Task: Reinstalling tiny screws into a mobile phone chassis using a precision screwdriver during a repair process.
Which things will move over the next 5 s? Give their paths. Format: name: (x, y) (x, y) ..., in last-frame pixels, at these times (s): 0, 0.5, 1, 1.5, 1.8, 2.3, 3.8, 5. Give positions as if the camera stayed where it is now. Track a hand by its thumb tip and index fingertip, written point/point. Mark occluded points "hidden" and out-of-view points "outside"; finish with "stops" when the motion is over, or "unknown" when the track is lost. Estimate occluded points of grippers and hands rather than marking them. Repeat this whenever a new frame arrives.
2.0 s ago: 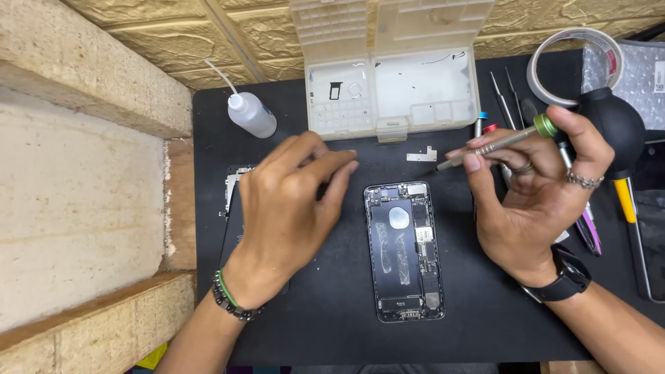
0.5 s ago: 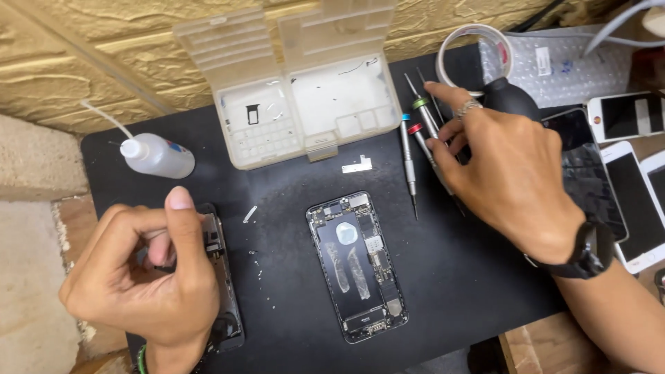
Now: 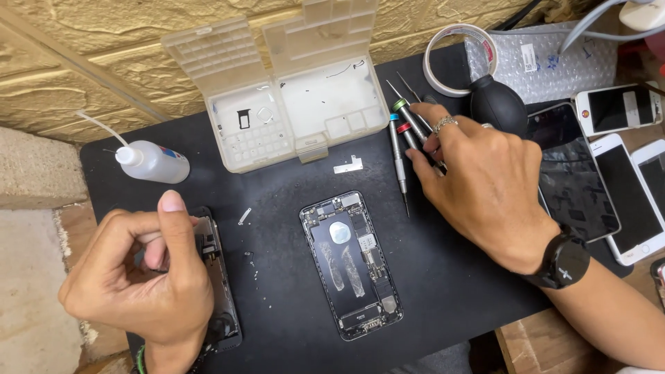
red-capped precision screwdriver: (416, 148) (423, 157) (382, 149) (411, 136) (411, 155) (384, 168) (402, 178) (404, 173)
left hand: (166, 187)/(186, 245) (164, 189)/(183, 251) (152, 195)/(173, 256) (109, 213)/(146, 267) (112, 209)/(144, 248) (170, 208)/(190, 223) (289, 207)/(307, 233) (287, 207)/(306, 228)
right hand: (415, 150)/(424, 125) (420, 152)/(430, 145) (397, 143)/(417, 114) (411, 138)/(433, 128) (408, 152)/(433, 141) (382, 169)/(409, 143) (395, 181)/(458, 167) (392, 177)/(446, 154)

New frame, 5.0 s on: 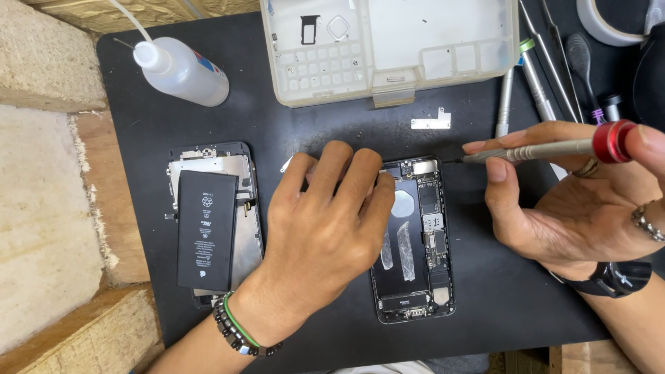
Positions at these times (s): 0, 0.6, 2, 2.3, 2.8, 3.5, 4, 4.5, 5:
red-capped precision screwdriver: (540, 152) (531, 134) (537, 151) (536, 154) (535, 153) (549, 163) (528, 160) (529, 166) (525, 167)
left hand: (349, 167)/(367, 198) (188, 135)/(162, 129) (372, 155)/(367, 199) (383, 169)/(373, 214) (382, 172)/(372, 214) (383, 174)/(374, 212) (370, 165)/(381, 170) (364, 160)/(374, 172) (362, 170)/(379, 172)
right hand: (494, 149)/(632, 135) (508, 127)/(519, 133) (482, 140)/(501, 177) (489, 141)/(495, 162) (486, 145)/(560, 134) (501, 156)/(530, 157) (484, 160)/(636, 146) (482, 165)/(631, 148) (473, 170)/(611, 163)

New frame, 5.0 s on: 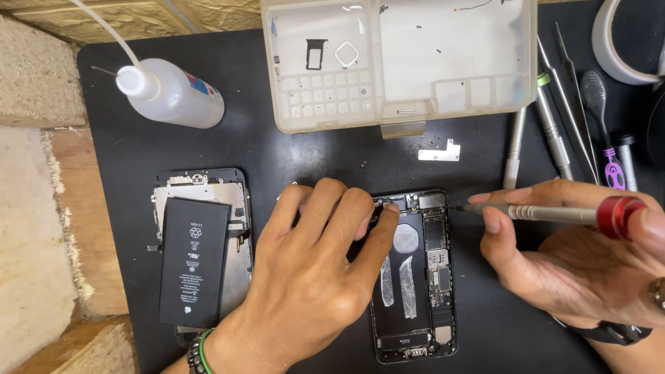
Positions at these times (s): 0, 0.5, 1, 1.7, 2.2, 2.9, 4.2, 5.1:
red-capped precision screwdriver: (545, 213) (531, 237) (532, 230) (534, 230) (534, 199) (537, 222) (460, 237) (383, 295)
left hand: (370, 209)/(388, 210) (370, 228)/(406, 204) (391, 258)/(429, 198) (261, 244)/(335, 199) (148, 264)/(219, 213) (184, 254)/(253, 204) (195, 329)/(266, 293) outside/(266, 371)
right hand: (483, 205)/(653, 229) (589, 254)/(510, 223) (592, 244)/(490, 210) (477, 222)/(592, 224) (507, 204)/(523, 187) (502, 209)/(632, 242) (424, 248)/(463, 245) (435, 301)/(388, 293)

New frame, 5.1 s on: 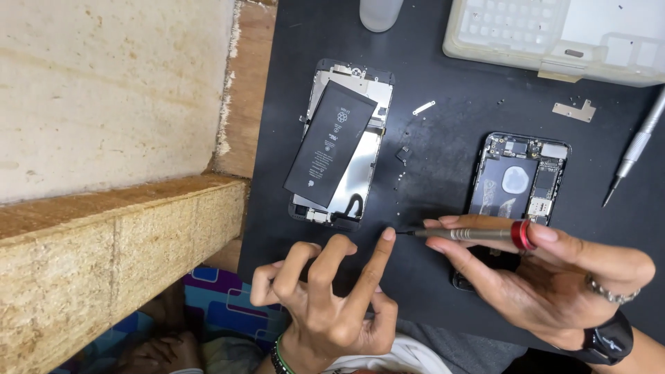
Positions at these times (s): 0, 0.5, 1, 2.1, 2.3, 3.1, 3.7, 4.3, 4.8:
red-capped precision screwdriver: (465, 234) (467, 239) hidden outside outside (663, 142) (664, 135) outside outside
left hand: (362, 288)/(391, 236) (366, 279)/(391, 232) (361, 281)/(392, 234) (354, 268)/(380, 252) (355, 269)/(379, 253) (355, 269)/(381, 253) (356, 270)/(383, 254) (349, 268)/(378, 253) (347, 269)/(375, 253)
right hand: (523, 244)/(468, 236) (506, 257)/(443, 250) unknown

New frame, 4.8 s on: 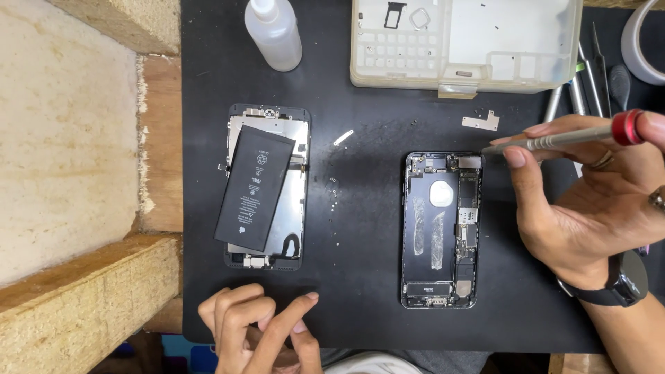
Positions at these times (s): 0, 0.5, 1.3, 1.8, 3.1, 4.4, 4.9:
red-capped precision screwdriver: (554, 140) (552, 142) (550, 143) (555, 139) (564, 133) (386, 245) (396, 244)
left hand: (285, 315)/(313, 293) (285, 314)/(312, 294) (282, 315)/(313, 294) (281, 316)/(312, 293) (282, 313)/(311, 292) (295, 332)/(321, 287) (296, 327)/(322, 282)
right hand: (517, 135)/(623, 115) (512, 136)/(627, 127) (517, 142)/(624, 125) (523, 134)/(648, 125) (514, 131)/(648, 103) (373, 264)/(432, 219) (379, 254)/(454, 213)

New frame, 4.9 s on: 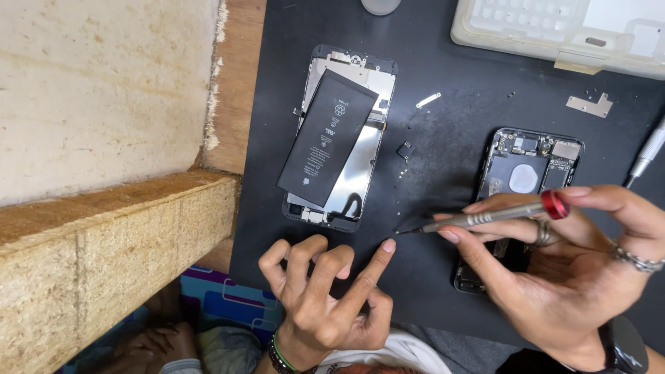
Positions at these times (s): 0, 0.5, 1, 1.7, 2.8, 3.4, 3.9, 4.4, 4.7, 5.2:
red-capped precision screwdriver: (483, 217) (472, 217) (469, 211) outside outside outside outside (450, 232) (426, 232) (427, 233)
small metal camera bracket: (565, 150) (565, 150) (565, 150) (565, 150) (560, 145) (561, 142) (563, 143) (397, 234) (382, 229) (376, 224)
left hand: (356, 285)/(391, 244) (356, 287)/(383, 239) (360, 282)/(388, 231) (353, 284)/(384, 235) (345, 278)/(385, 237) (346, 278)/(383, 238) (346, 278)/(384, 237) (337, 281)/(371, 234) stops
right hand: (452, 226)/(579, 190) (448, 233)/(546, 191) (442, 232)/(539, 191) outside/(657, 150) (579, 153)/(598, 130) (582, 149)/(599, 128) (583, 145)/(604, 142) (424, 243)/(426, 226) (426, 231)/(397, 226) (413, 233)/(399, 225)

